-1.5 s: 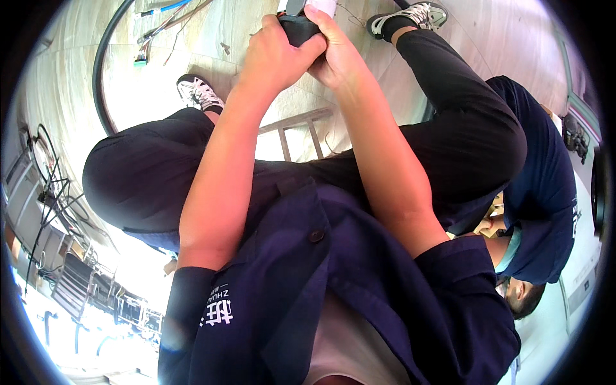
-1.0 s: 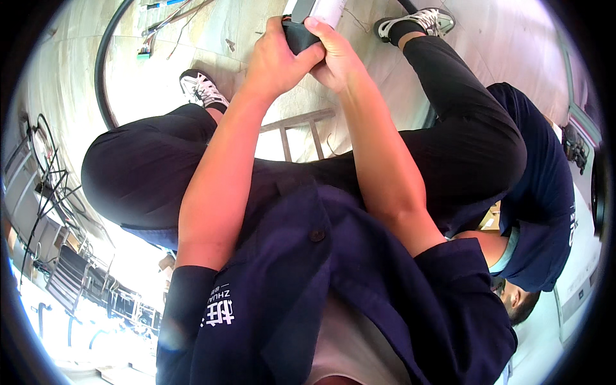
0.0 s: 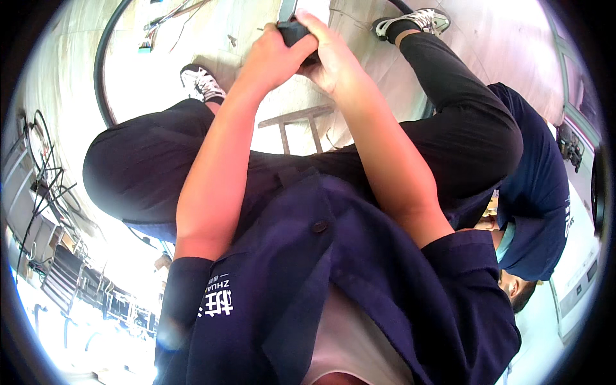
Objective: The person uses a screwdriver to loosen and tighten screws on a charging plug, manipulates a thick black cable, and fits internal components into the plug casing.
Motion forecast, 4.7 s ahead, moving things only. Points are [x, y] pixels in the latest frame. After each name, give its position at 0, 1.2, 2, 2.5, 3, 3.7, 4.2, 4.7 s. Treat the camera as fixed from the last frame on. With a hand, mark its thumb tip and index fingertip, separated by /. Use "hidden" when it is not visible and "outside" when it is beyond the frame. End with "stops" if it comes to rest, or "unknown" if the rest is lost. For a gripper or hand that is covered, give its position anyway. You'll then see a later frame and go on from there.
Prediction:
white charging plug with black connector head: [302, 12] [302, 11] [316, 0] [320, 1] [339, 9] [343, 15] [334, 19] [327, 1]
left hand: [317, 43]/[277, 38] [312, 41]/[278, 39] [330, 49]/[289, 34] [345, 53]/[331, 47] [372, 43]/[342, 38] [374, 42]/[367, 42] [367, 52]/[359, 55] [350, 38]/[346, 38]
right hand: [302, 16]/[288, 27] [305, 13]/[287, 23] [310, 1]/[323, 12] [296, 18]/[307, 18] outside outside outside outside

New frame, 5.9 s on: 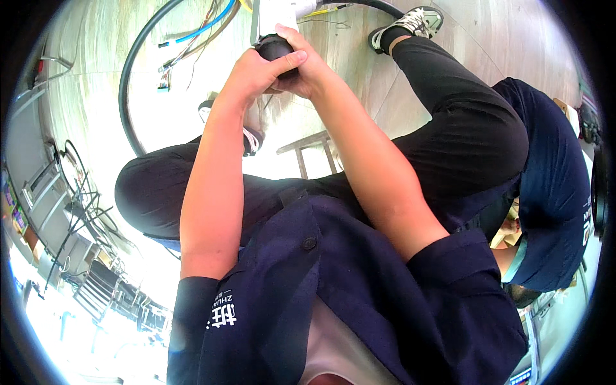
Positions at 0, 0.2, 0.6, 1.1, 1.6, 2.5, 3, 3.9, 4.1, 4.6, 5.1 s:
white charging plug with black connector head: [275, 19] [271, 32] [267, 34] [263, 33] [277, 32] [262, 57] [260, 53] [255, 50] [254, 47] [255, 53] [261, 52]
left hand: [303, 58]/[284, 63] [294, 66]/[286, 74] [289, 77]/[278, 72] [283, 62]/[278, 67] [303, 69]/[300, 68] [260, 79]/[276, 89] [250, 74]/[268, 88] [257, 71]/[266, 82] [256, 71]/[266, 80] [254, 75]/[262, 81] [268, 71]/[276, 79]
right hand: [280, 27]/[262, 47] [270, 44]/[262, 69] [270, 54]/[256, 71] [264, 48]/[253, 67] [287, 47]/[275, 62] [260, 78]/[260, 91] [256, 76]/[256, 88] [255, 65]/[257, 78] [253, 65]/[256, 79] [255, 67]/[262, 78] [259, 67]/[263, 81]

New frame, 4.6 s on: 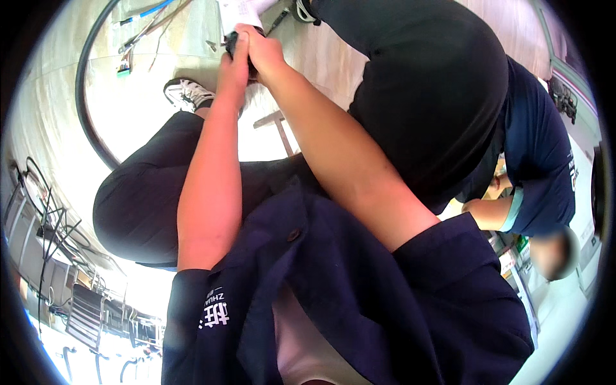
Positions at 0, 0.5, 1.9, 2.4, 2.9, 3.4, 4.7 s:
left hand: [239, 37]/[244, 48] [257, 32]/[259, 45] [236, 46]/[255, 52] [243, 42]/[251, 50] [247, 31]/[251, 49] [248, 36]/[248, 51] [268, 53]/[252, 58]
right hand: [240, 29]/[244, 43] [246, 28]/[246, 46] [234, 42]/[248, 52] [243, 31]/[252, 42] [240, 25]/[242, 41] [245, 25]/[248, 37] [240, 6]/[241, 22]

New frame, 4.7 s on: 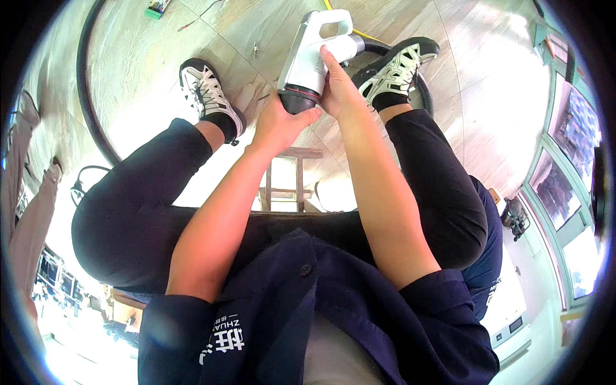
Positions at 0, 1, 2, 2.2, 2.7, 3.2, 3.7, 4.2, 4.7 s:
white charging plug with black connector head: [308, 60] [327, 63] [311, 49] [307, 51] [323, 49] [351, 57] [347, 72] [326, 77] [313, 39]
thick black cable: [82, 72] [82, 72] [82, 72] [82, 72] [82, 72] [452, 107] [456, 120] [410, 73] [402, 56]
left hand: [316, 114]/[293, 101] [336, 121]/[311, 108] [304, 97]/[297, 92] [302, 98]/[293, 91] [322, 98]/[308, 89] [345, 118]/[320, 101] [339, 163]/[301, 116] [322, 178]/[287, 133] [260, 113]/[221, 59]
right hand: [325, 46]/[307, 55] [361, 38]/[374, 47] [321, 79]/[311, 79] [373, 56]/[375, 62] [349, 47]/[341, 51] [398, 41]/[392, 39] [403, 26]/[392, 38] [386, 79]/[375, 49] [395, 73]/[399, 55]

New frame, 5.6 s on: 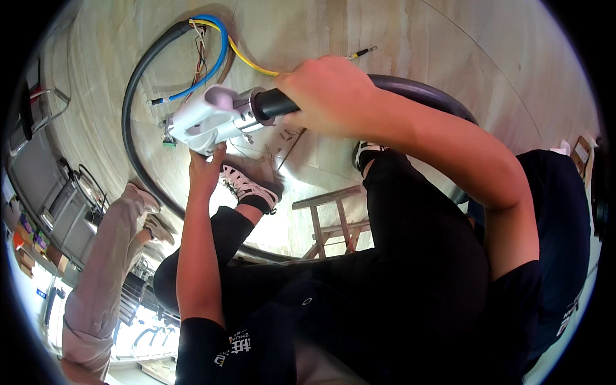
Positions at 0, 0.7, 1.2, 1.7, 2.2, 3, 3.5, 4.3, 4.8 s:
white charging plug with black connector head: [212, 119] [210, 89] [197, 97] [198, 99] [202, 95] [193, 92] [197, 100] [222, 95] [239, 92]
thick black cable: [399, 87] [296, 53] [284, 54] [281, 56] [272, 74] [282, 52] [362, 48] [342, 58] [342, 58]
left hand: [223, 144]/[198, 139] [181, 83]/[177, 83] [163, 73]/[168, 81] [171, 77]/[169, 83] [189, 75]/[180, 77] [203, 59]/[203, 63] [206, 64]/[199, 56] [217, 76]/[206, 67] [236, 75]/[220, 65]
right hand: [294, 118]/[293, 98] [295, 71]/[301, 50] [287, 68]/[307, 51] [281, 74]/[301, 58] [298, 76]/[292, 71] [282, 67]/[282, 49] [268, 81]/[263, 45] [314, 114]/[308, 109] [325, 126]/[321, 123]

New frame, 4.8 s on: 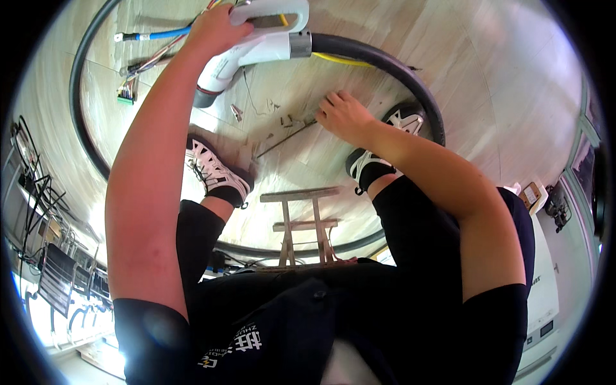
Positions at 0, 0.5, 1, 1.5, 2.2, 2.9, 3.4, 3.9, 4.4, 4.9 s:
white charging plug with black connector head: [241, 52] [245, 45] [272, 40] [253, 47] [241, 60] [247, 78] [246, 79] [238, 68] [235, 66] [230, 42]
long screwdriver with black handle: [300, 130] [375, 130] [394, 88] [356, 88] [321, 125] [304, 139] [302, 133] [300, 124] [312, 141] [325, 134]
left hand: [249, 29]/[228, 10] [233, 31]/[216, 21] [273, 18]/outside [286, 16]/[276, 2] [276, 28]/[275, 9] [263, 55]/[271, 36] [264, 55]/[271, 38] [257, 42]/[266, 20] [261, 30]/[272, 12] [254, 7]/outside
right hand: [332, 121]/[328, 116] [415, 155]/[404, 133] [422, 130]/[417, 100] [387, 134]/[380, 99] [328, 165]/[327, 144] [309, 174]/[307, 151] [311, 170]/[311, 149] [311, 165]/[309, 144] [318, 183]/[314, 159] [326, 172]/[330, 156]

